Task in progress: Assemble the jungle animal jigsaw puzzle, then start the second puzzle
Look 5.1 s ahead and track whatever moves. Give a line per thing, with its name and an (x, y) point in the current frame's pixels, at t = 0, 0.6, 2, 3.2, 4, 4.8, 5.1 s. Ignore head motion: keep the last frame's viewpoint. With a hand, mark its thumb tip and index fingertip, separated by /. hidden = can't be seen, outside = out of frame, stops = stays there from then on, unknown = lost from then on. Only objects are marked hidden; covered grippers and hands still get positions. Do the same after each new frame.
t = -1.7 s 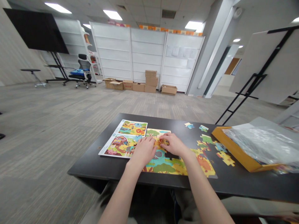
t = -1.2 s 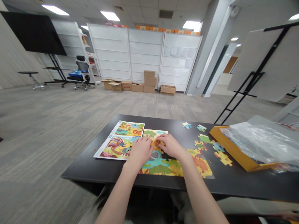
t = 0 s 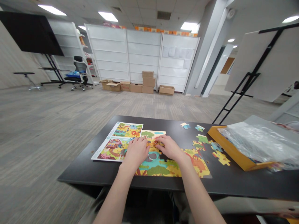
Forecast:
yellow and green patterned puzzle piece: (199, 146) (199, 146) (199, 146) (197, 145) (178, 139) (173, 134) (170, 135)
left hand: (148, 145)/(147, 143) (146, 145)/(147, 143) (148, 149)/(150, 148) stops
right hand: (157, 146)/(154, 143) (158, 146)/(154, 142) (156, 148)/(155, 149) (195, 145)/(199, 142) (180, 136)/(181, 134) (174, 131)/(176, 130) (171, 133)/(173, 131)

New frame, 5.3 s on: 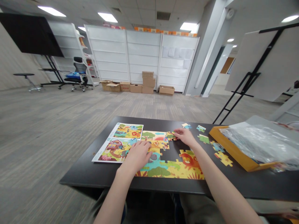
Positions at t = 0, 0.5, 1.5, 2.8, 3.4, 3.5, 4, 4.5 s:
yellow and green patterned puzzle piece: (171, 136) (174, 141) (178, 141) (179, 141) (175, 137) (175, 137) (176, 138) (178, 138)
right hand: (172, 134)/(174, 132) (175, 139)/(177, 136) (200, 136)/(202, 135) (187, 143)/(184, 136) (179, 141)/(176, 135) (179, 141)/(176, 135) (182, 142)/(176, 137) (181, 132)/(183, 130)

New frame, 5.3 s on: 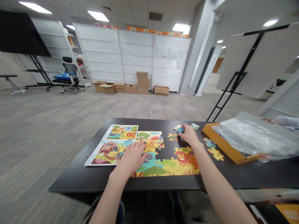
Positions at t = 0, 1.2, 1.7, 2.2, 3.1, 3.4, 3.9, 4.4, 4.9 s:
yellow and green patterned puzzle piece: (173, 137) (180, 137) hidden hidden hidden (182, 139) (181, 138) (179, 138) (178, 137)
blue elephant puzzle piece: (179, 129) (166, 134) (164, 135) (164, 135) (163, 135) (166, 135) stops
right hand: (181, 132)/(182, 128) (178, 140)/(177, 136) (168, 138)/(164, 136) (167, 138)/(164, 136) (169, 136)/(163, 135) (184, 132)/(180, 131) (181, 143)/(180, 135) (179, 141)/(178, 136) (178, 142)/(176, 135)

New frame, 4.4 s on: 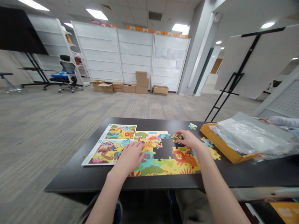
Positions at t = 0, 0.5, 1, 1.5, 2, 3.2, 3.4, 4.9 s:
yellow and green patterned puzzle piece: (177, 138) (176, 136) (177, 136) (185, 136) (180, 132) (178, 128) stops
green and blue edge puzzle piece: (193, 126) (193, 126) (193, 126) (193, 126) (193, 126) (189, 127) (190, 128) (175, 134)
left hand: (144, 152)/(144, 148) (144, 152)/(144, 149) (144, 152)/(144, 148) (144, 152)/(144, 149) (144, 152)/(145, 149) (142, 150)/(144, 147) (135, 144)/(138, 141) (138, 147)/(139, 143)
right hand: (177, 141)/(176, 135) (176, 141)/(174, 135) (178, 139)/(175, 135) (186, 140)/(182, 135) (182, 135)/(177, 131) (187, 131)/(189, 129) (188, 130)/(190, 130) (177, 138)/(174, 132)

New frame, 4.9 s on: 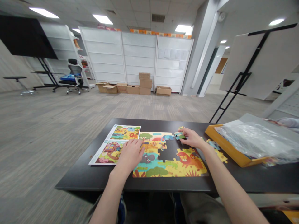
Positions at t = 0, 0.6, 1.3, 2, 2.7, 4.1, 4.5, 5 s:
green treetop corner puzzle piece: (201, 138) (201, 138) (201, 138) (201, 138) (199, 139) (185, 135) stops
left hand: (142, 147)/(143, 144) (144, 148)/(145, 146) (145, 149)/(146, 146) (146, 149)/(147, 147) (146, 150)/(147, 147) (146, 152)/(148, 150) stops
right hand: (181, 139)/(178, 133) (178, 140)/(176, 137) (175, 137)/(174, 136) (177, 136)/(174, 134) (198, 143)/(197, 138) (187, 138)/(181, 134) stops

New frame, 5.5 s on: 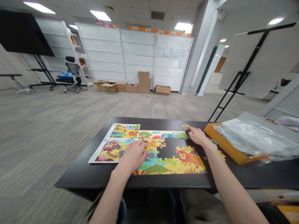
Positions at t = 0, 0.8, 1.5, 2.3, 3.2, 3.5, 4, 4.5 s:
yellow and green patterned puzzle piece: (186, 127) (190, 127) (189, 130) (192, 131) (194, 131) (189, 141) (187, 141) (186, 140)
right hand: (189, 132)/(186, 129) (180, 135)/(178, 135) (190, 132)/(191, 133) (192, 133)/(195, 132) (195, 135)/(197, 129) (193, 144)/(189, 138) (189, 144)/(187, 138) (181, 142)/(183, 140)

